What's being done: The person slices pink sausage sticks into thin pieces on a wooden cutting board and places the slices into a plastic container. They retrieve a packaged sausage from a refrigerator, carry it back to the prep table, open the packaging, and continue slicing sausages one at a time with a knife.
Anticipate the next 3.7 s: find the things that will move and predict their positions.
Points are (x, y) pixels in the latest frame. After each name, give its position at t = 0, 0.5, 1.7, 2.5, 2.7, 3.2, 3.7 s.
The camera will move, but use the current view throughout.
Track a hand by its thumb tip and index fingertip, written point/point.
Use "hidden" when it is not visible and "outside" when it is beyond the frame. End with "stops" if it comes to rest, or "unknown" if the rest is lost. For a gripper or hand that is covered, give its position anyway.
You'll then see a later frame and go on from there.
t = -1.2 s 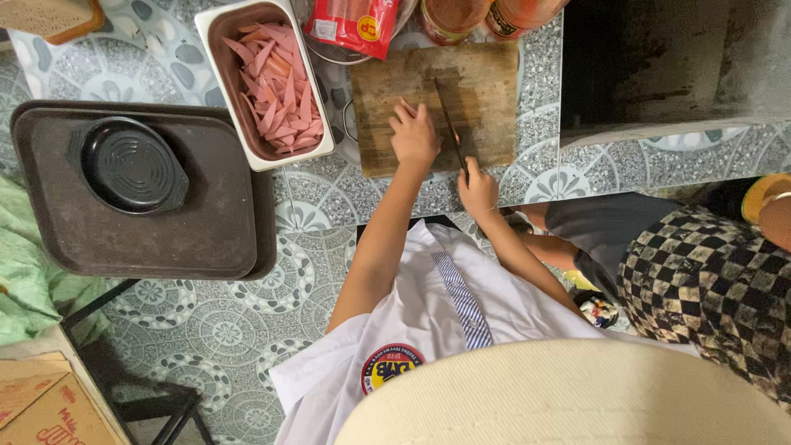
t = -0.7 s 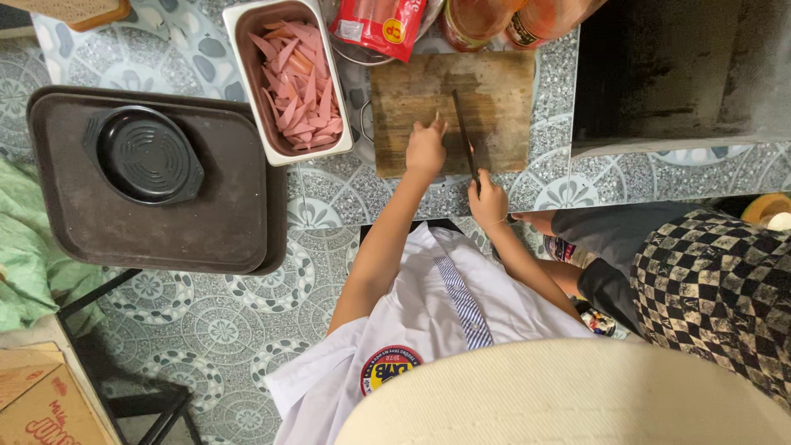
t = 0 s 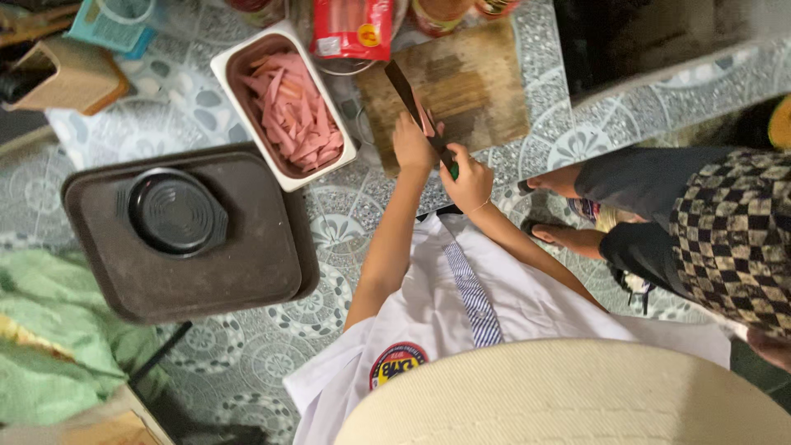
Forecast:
kitchen knife with green handle: (420, 117) (413, 120) (432, 131) (453, 136) (458, 136) (466, 121) (456, 133)
thin pink sausage slice: (401, 115) (365, 105) hidden hidden hidden hidden hidden
linked pair of pink sausages: hidden hidden hidden hidden hidden (381, 85) (413, 127)
left hand: (444, 116)/(413, 107) (366, 112)/(363, 112) (343, 103)/(341, 94) (371, 30)/(355, 37) (372, 32)/(353, 38) (386, 91)/(379, 103) (419, 151)/(401, 135)
right hand: (434, 152)/(443, 131) (433, 154)/(442, 127) (431, 162)/(448, 137) (461, 163)/(471, 133) (467, 165)/(475, 132) (463, 151)/(463, 127) (465, 158)/(467, 140)

